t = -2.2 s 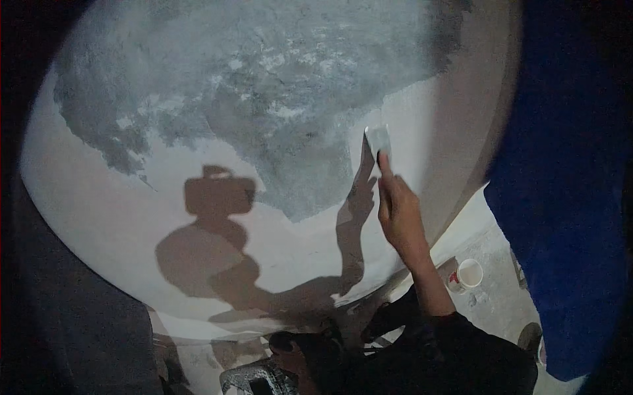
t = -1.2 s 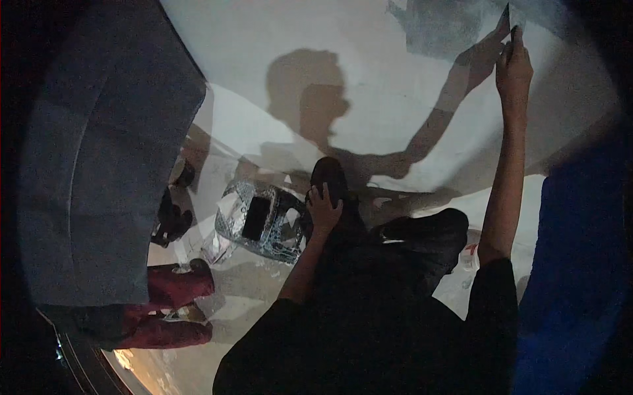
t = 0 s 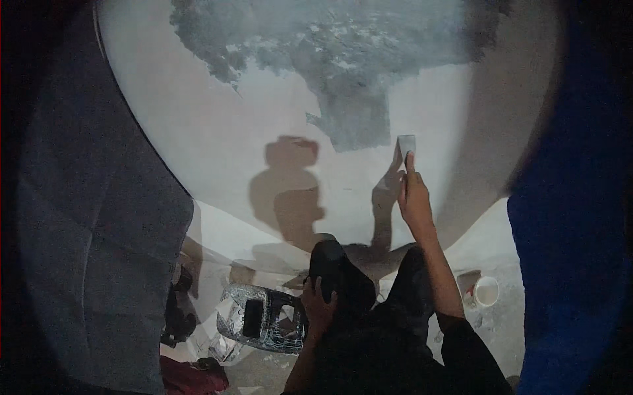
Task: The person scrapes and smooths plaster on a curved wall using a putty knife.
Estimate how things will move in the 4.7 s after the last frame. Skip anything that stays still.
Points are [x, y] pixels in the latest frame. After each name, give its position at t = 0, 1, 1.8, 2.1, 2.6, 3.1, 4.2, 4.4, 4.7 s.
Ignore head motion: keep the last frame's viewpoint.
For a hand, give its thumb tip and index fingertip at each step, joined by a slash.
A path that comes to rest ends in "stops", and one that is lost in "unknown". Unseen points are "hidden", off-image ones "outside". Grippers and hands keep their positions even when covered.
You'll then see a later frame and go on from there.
metal putty knife: [408, 150] [293, 176] [312, 108] [322, 129] [327, 130] [318, 137] [297, 161] [279, 134] [267, 161]
left hand: [333, 292]/[317, 277] [309, 200]/[298, 183] [320, 142]/[312, 117] [334, 159]/[326, 134] [337, 162]/[327, 138] [326, 164]/[317, 140] [306, 178]/[299, 160] [292, 155]/[281, 135] [277, 176]/[267, 159]
right hand: [403, 179]/[411, 152] [418, 263]/[430, 249] [425, 274]/[434, 266] stops

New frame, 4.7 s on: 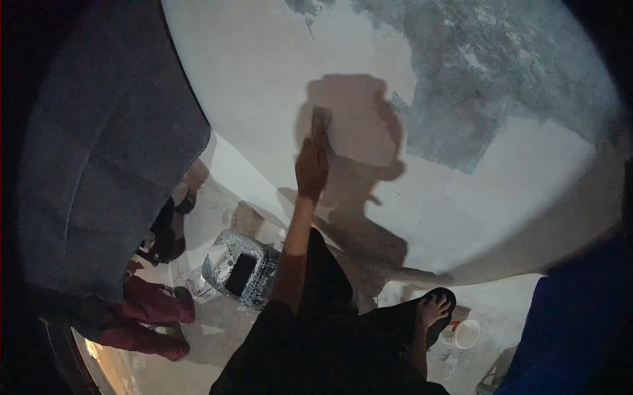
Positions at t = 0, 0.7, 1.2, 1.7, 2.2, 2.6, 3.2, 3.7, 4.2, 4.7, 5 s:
metal putty knife: [320, 122] [312, 94] [297, 70] [311, 87] [313, 101] [345, 22] [336, 46] [344, 167] [362, 154] [372, 156] [366, 133]
left hand: [326, 144]/[322, 121] [311, 121]/[311, 97] [301, 97]/[299, 75] [308, 109]/[307, 84] [326, 119]/[319, 93] [350, 60]/[347, 31] [359, 84]/[353, 56] [348, 193]/[338, 177] [359, 189]/[357, 165] [372, 181]/[373, 160] [371, 165]/[370, 145]
right hand: [428, 299]/[436, 296] [429, 300]/[438, 296] [427, 299]/[437, 295] [427, 299]/[437, 295] [428, 299]/[438, 295] [427, 299]/[437, 296] [428, 297]/[437, 295] [420, 291]/[429, 285] [429, 286]/[447, 279] [434, 290]/[452, 289] [433, 288]/[451, 288]

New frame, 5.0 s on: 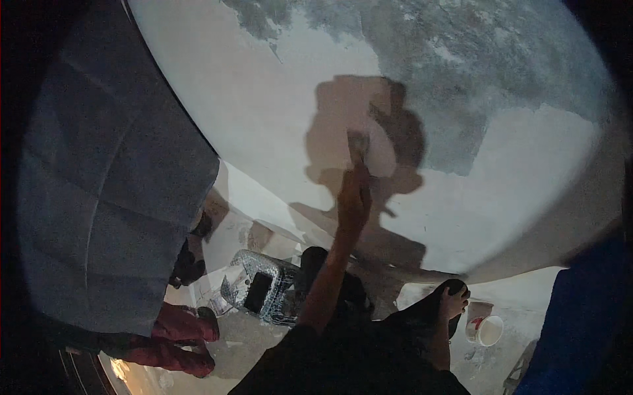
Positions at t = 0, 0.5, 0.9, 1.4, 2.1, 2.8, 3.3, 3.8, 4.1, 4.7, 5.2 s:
metal putty knife: [357, 148] [345, 127] [338, 124] [330, 145] [309, 100] [289, 76] [356, 195] [348, 150] [355, 162] [354, 190] [305, 106]
left hand: [366, 179]/[362, 160] [356, 165]/[351, 142] [343, 155]/[337, 134] [333, 170]/[326, 152] [311, 134]/[306, 115] [300, 107]/[293, 93] [354, 213]/[349, 196] [351, 171]/[345, 153] [360, 184]/[355, 166] [353, 205]/[351, 187] [321, 139]/[311, 119]

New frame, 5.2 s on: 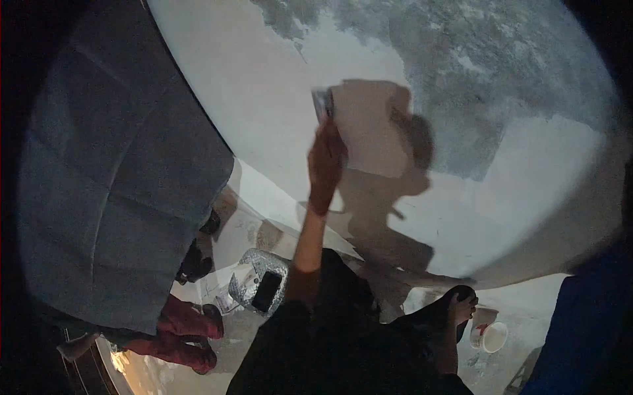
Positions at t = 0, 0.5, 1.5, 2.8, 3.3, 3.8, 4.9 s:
metal putty knife: [323, 107] [291, 78] outside [321, 120] [303, 63] [280, 46] [334, 132]
left hand: [338, 140]/[329, 120] [295, 99]/[286, 86] [253, 19]/[243, 10] [325, 136]/[318, 121] [308, 84]/[303, 69] [275, 67]/[276, 53] [333, 158]/[329, 140]

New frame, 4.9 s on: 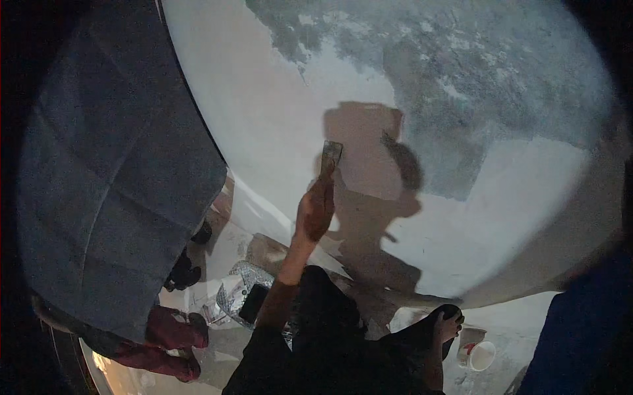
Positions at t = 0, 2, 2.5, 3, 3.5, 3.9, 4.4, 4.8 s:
metal putty knife: [330, 158] [367, 150] [357, 181] [340, 151] [310, 257] [319, 223] [348, 193] [317, 111]
left hand: [329, 183]/[326, 165] [366, 177]/[360, 153] [363, 197]/[355, 177] [348, 173]/[338, 155] [327, 277]/[317, 260] [327, 247]/[318, 237] [354, 224]/[347, 204] [337, 159]/[330, 133]

